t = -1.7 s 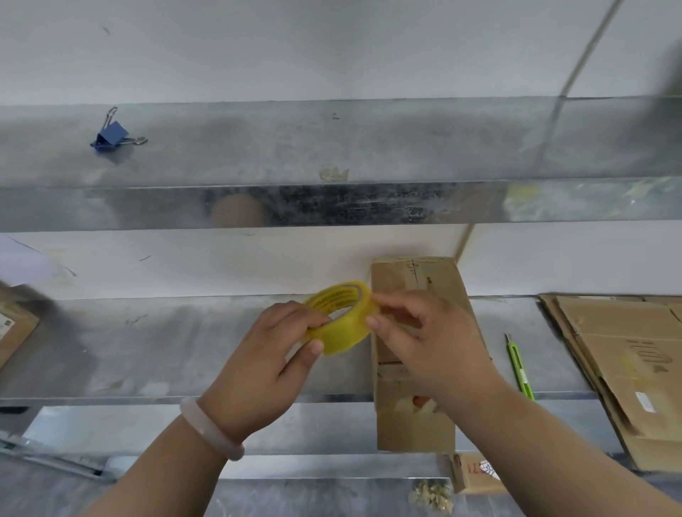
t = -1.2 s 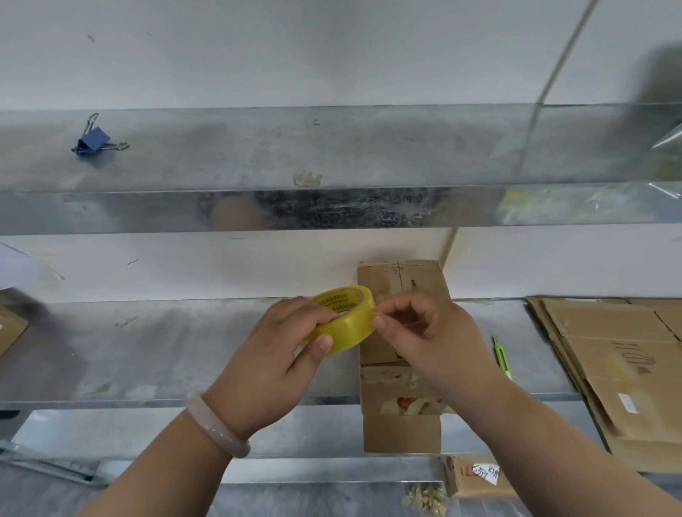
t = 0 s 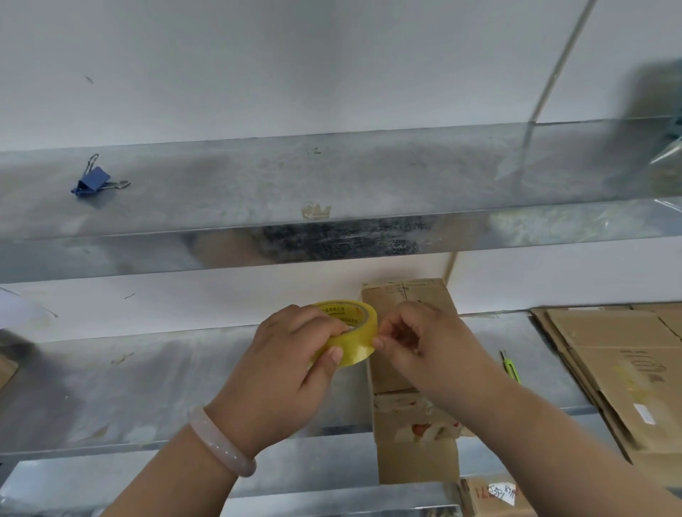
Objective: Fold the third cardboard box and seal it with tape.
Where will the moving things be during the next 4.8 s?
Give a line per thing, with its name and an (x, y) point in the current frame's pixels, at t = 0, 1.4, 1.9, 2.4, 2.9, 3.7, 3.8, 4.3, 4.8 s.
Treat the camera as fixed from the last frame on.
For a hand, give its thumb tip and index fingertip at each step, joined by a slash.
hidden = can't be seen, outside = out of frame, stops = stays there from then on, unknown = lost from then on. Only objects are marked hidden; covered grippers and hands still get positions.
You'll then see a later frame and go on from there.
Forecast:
yellow tape roll: (345, 332) (312, 398) (317, 402) (320, 386) (350, 393) (353, 388) (356, 387) (352, 394) (340, 395)
left hand: (340, 344)/(350, 332) (309, 388)/(303, 387) (324, 387)/(311, 396) (337, 384)/(317, 377) (370, 393)/(358, 361) (369, 385)/(362, 357) (371, 384)/(364, 357) (359, 381)/(360, 362) (341, 391)/(347, 361)
right hand: (371, 339)/(381, 343) (522, 327)/(506, 331) (608, 377)/(586, 375) (571, 389)/(538, 384) (480, 405)/(477, 412) (458, 401)/(464, 353) (459, 397)/(458, 355) (399, 382)/(392, 365) (388, 380)/(390, 367)

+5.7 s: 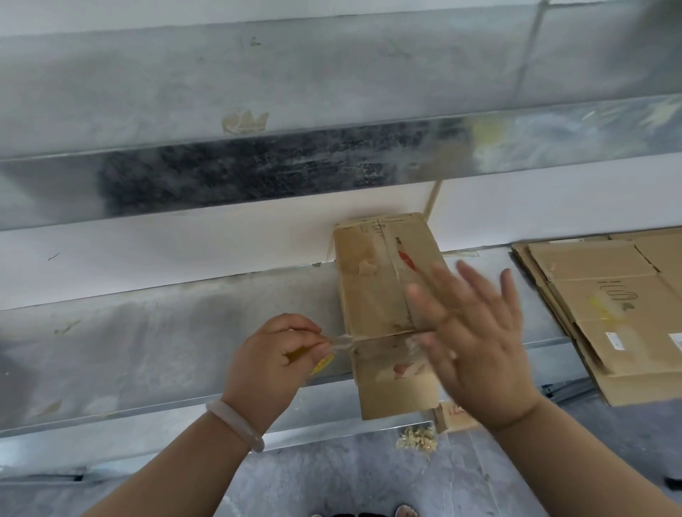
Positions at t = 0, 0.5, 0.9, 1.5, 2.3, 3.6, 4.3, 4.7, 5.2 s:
yellow tape roll: (315, 358) (307, 368) (314, 367) (317, 370) (326, 361) (244, 331) stops
small cardboard box with red markings: (392, 304) (392, 304) (392, 304) (392, 304) (392, 304) (392, 304) (405, 297) (403, 293) (412, 297)
green utility knife: (494, 318) (491, 312) (512, 334) (376, 423) (323, 382) (488, 309) (582, 337) stops
left hand: (328, 344)/(333, 344) (328, 347)/(335, 342) (327, 356)/(334, 353) (313, 360)/(322, 364) (324, 357)/(321, 361) (287, 336)/(278, 306) (381, 337)/(358, 310) (394, 303)/(379, 308) (381, 327)/(331, 293)
right hand: (421, 321)/(414, 283) (502, 329)/(503, 330) (513, 371)/(497, 359) (384, 445)/(380, 406) (367, 417)/(350, 346) (500, 332)/(497, 314) (454, 319)/(441, 295) (431, 295)/(432, 307) (466, 303)/(480, 266)

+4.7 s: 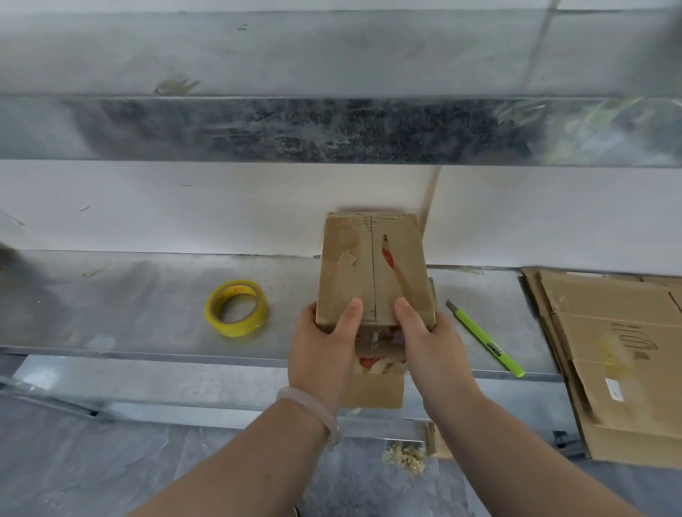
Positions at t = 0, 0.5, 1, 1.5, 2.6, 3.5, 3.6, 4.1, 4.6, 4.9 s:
small cardboard box with red markings: (375, 290) (376, 293) (375, 290) (376, 290) (377, 292) (364, 321) (366, 317) (354, 309) stops
left hand: (357, 296)/(346, 299) (329, 313)/(303, 276) (382, 325)/(366, 297) (372, 317)/(359, 293) (345, 305)/(309, 273) (292, 286)/(293, 269) (293, 284)/(291, 263) (309, 278)/(318, 235) (312, 257)/(298, 227) (258, 250)/(282, 250)
right hand: (399, 295)/(404, 310) (425, 307)/(450, 273) (391, 326)/(397, 293) (401, 326)/(404, 288) (421, 303)/(422, 284) (433, 262)/(442, 264) (434, 260)/(442, 257) (383, 283)/(418, 239) (423, 261)/(437, 242) (465, 283)/(454, 269)

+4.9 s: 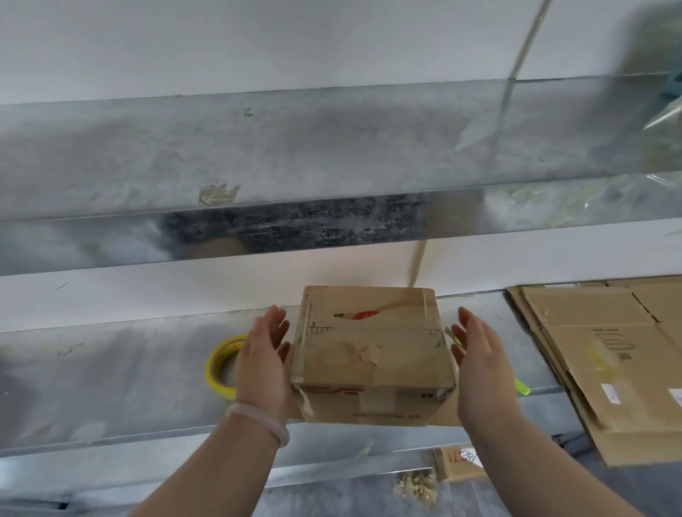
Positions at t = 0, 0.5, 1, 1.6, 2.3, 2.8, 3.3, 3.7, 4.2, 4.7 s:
small cardboard box with red markings: (371, 352) (367, 351) (370, 348) (369, 348) (369, 351) (370, 357) (396, 430) (375, 384) (375, 405) (314, 452)
left hand: (265, 310)/(288, 305) (311, 382)/(292, 328) (330, 331)/(326, 285) (373, 356)/(371, 308) (329, 329)/(297, 285) (312, 311)/(317, 303) (266, 335)/(307, 342) (313, 405)/(288, 338) (270, 365)/(285, 353) (134, 411)/(152, 404)
right hand: (471, 317)/(456, 303) (437, 369)/(435, 322) (410, 328)/(424, 285) (387, 342)/(380, 307) (406, 327)/(434, 284) (420, 312)/(405, 303) (479, 310)/(439, 337) (454, 371)/(451, 323) (474, 325)/(454, 334) (449, 306)/(440, 296)

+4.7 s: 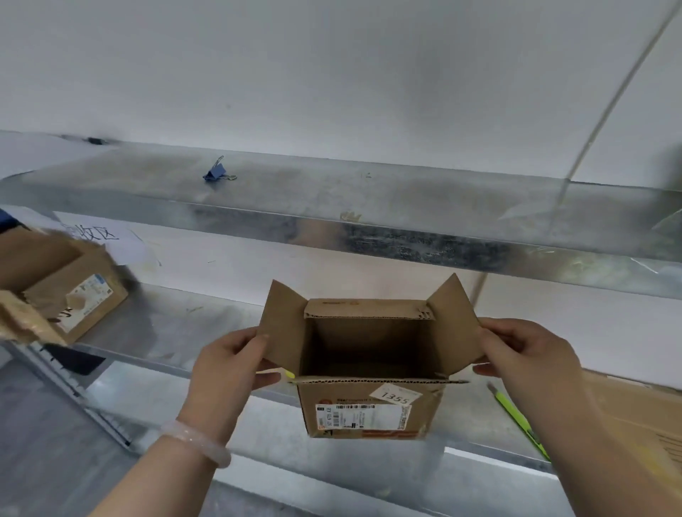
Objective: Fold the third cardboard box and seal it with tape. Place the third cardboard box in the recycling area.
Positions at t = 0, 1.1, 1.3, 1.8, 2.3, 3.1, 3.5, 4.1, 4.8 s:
small cardboard box with red markings: (369, 365) (128, 319) (119, 315) (131, 308) (140, 299) stops
flattened cardboard box with black print: (639, 432) (639, 432) (639, 432) (639, 432) (639, 432) (639, 432) (639, 432) (639, 432) outside
left hand: (262, 333)/(273, 331) outside outside outside outside/(14, 251) outside/(492, 502) outside/(639, 462) outside/(681, 437) (674, 470)/(649, 433)
right hand: (479, 329)/(473, 320) (135, 244)/(148, 245) (144, 287)/(167, 282) (107, 285)/(100, 296) (91, 300)/(122, 280) outside outside outside outside

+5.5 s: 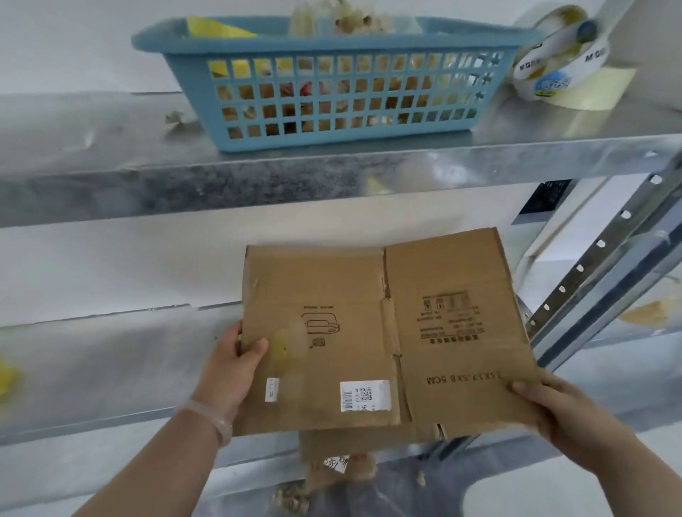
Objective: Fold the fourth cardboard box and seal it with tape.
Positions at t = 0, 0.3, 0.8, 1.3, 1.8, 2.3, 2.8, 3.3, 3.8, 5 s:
flattened cardboard box with black print: (384, 336) (296, 331) (135, 315) (108, 329) (84, 348) (77, 324) (85, 321) (89, 337) (70, 333) (15, 366)
left hand: (265, 338)/(266, 323) (135, 351)/(135, 329) outside outside outside outside outside outside outside outside
right hand: (505, 387)/(492, 364) (391, 336)/(384, 327) (205, 341)/(202, 317) (158, 322)/(182, 302) (108, 307)/(167, 296) (80, 316)/(158, 297) (93, 305)/(166, 291) (105, 298)/(179, 280) (128, 308)/(198, 254) outside

